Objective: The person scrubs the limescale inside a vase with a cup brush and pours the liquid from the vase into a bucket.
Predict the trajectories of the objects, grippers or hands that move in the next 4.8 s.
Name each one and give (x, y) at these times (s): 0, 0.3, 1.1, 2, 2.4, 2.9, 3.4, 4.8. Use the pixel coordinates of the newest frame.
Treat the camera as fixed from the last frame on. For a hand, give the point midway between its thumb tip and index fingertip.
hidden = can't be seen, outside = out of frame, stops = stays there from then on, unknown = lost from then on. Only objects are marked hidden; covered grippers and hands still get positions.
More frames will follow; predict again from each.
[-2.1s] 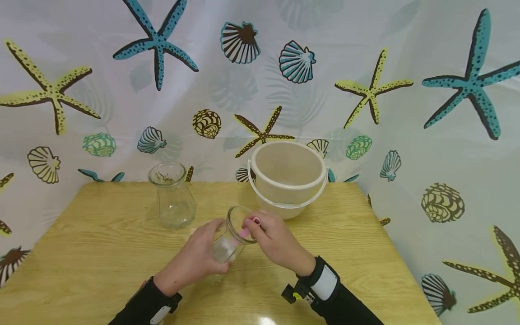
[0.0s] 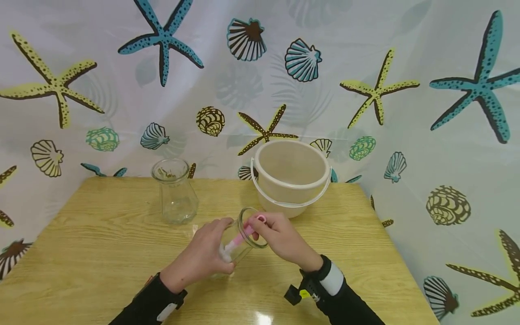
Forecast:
pink cup brush with white sponge head: (238, 240) (243, 233) (249, 226) (251, 224) (259, 221) (245, 230) (247, 230) (248, 237)
right hand: (252, 223) (259, 211) (268, 204) (270, 205) (277, 205) (255, 219) (265, 214) (264, 220)

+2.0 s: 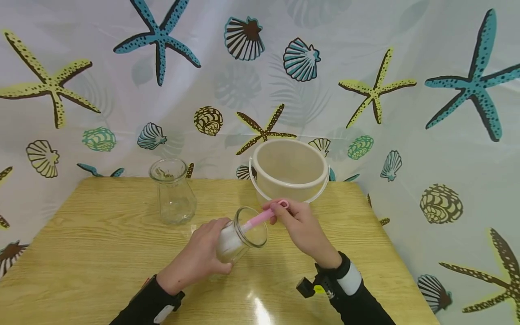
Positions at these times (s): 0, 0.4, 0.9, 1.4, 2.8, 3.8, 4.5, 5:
pink cup brush with white sponge head: (249, 225) (257, 222) (243, 231) (245, 230) (246, 238) (253, 240) (247, 241) (266, 226)
right hand: (269, 206) (275, 206) (253, 220) (263, 214) (262, 221) (269, 220) (268, 217) (292, 204)

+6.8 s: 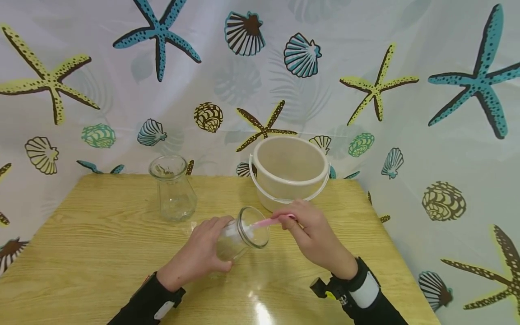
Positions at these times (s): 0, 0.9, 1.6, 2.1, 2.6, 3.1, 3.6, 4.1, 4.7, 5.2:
pink cup brush with white sponge head: (254, 226) (244, 242) (239, 231) (245, 235) (242, 243) (248, 234) (276, 222) (307, 200) (275, 213) (261, 235)
right hand: (276, 216) (255, 229) (252, 219) (255, 225) (257, 226) (274, 211) (307, 201) (340, 195) (292, 218) (266, 245)

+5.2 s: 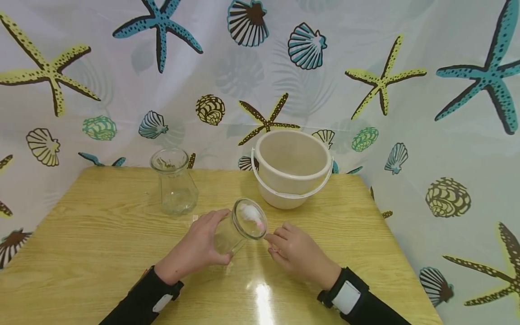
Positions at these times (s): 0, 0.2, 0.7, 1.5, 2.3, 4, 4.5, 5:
clear glass vase: (230, 233) (230, 234) (230, 234) (227, 233) (224, 189) (260, 151) (264, 149) (259, 147)
left hand: (234, 228) (235, 229) (235, 230) (234, 228) (230, 185) unknown
right hand: (268, 240) (266, 249) (263, 254) (237, 230) (234, 195) (272, 155) (270, 154) (264, 152)

